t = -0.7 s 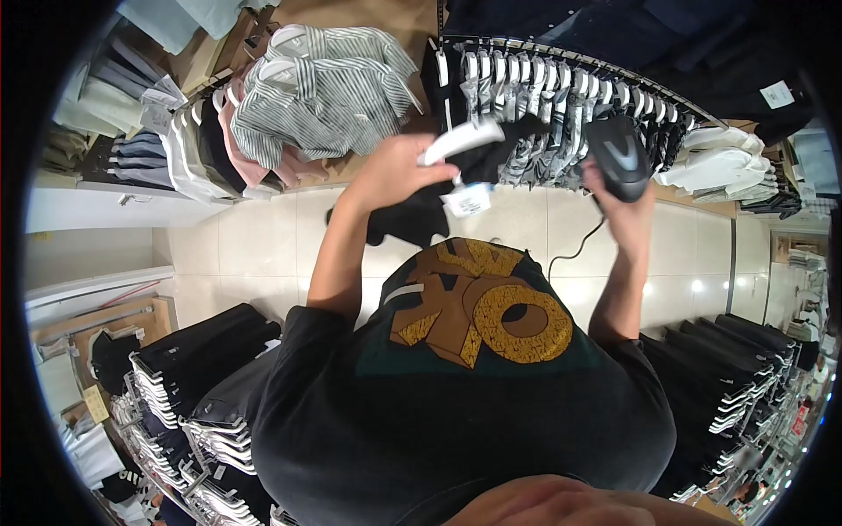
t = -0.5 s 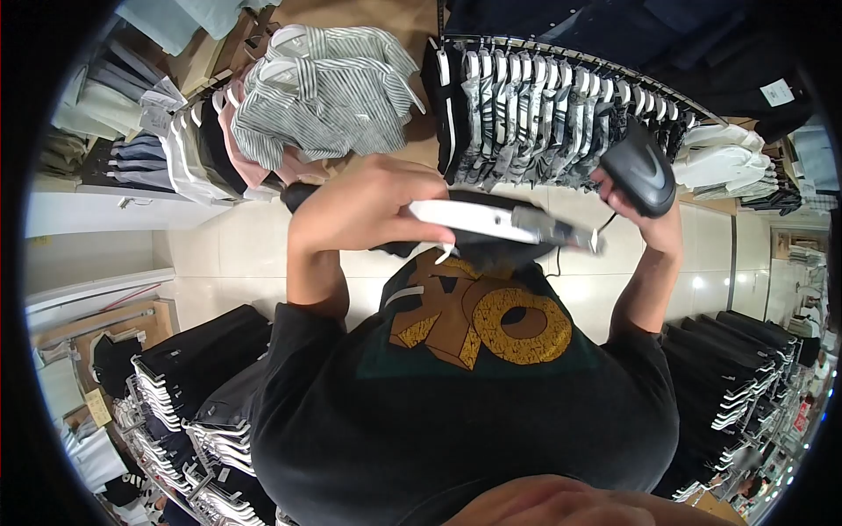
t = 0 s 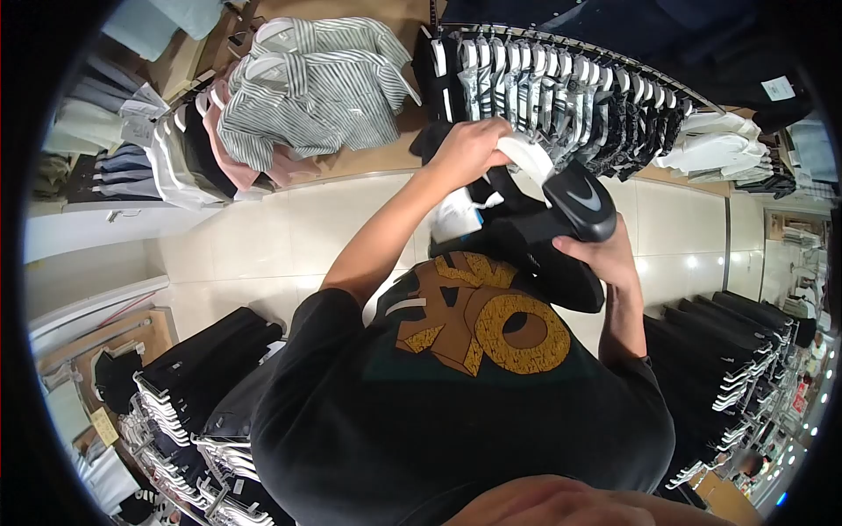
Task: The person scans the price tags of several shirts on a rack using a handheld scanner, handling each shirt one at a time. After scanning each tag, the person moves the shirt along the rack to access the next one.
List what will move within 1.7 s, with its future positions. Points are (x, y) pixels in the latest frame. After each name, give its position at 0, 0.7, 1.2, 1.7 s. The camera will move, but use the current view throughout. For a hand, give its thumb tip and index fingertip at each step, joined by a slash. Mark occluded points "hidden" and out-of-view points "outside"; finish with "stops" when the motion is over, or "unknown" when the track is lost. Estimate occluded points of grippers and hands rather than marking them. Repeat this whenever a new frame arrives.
black garment on white hanger: (513, 210) (483, 134) (458, 121) (434, 94)
black handheld barcode scanner: (580, 203) (500, 95) (477, 71) (456, 71)
left hand: (512, 155)/(507, 137) (464, 90)/(458, 77) (456, 56)/(458, 56) (436, 55)/(427, 48)
right hand: (557, 241)/(562, 211) (487, 123)/(488, 111) (463, 87)/(469, 81) (445, 80)/(456, 76)

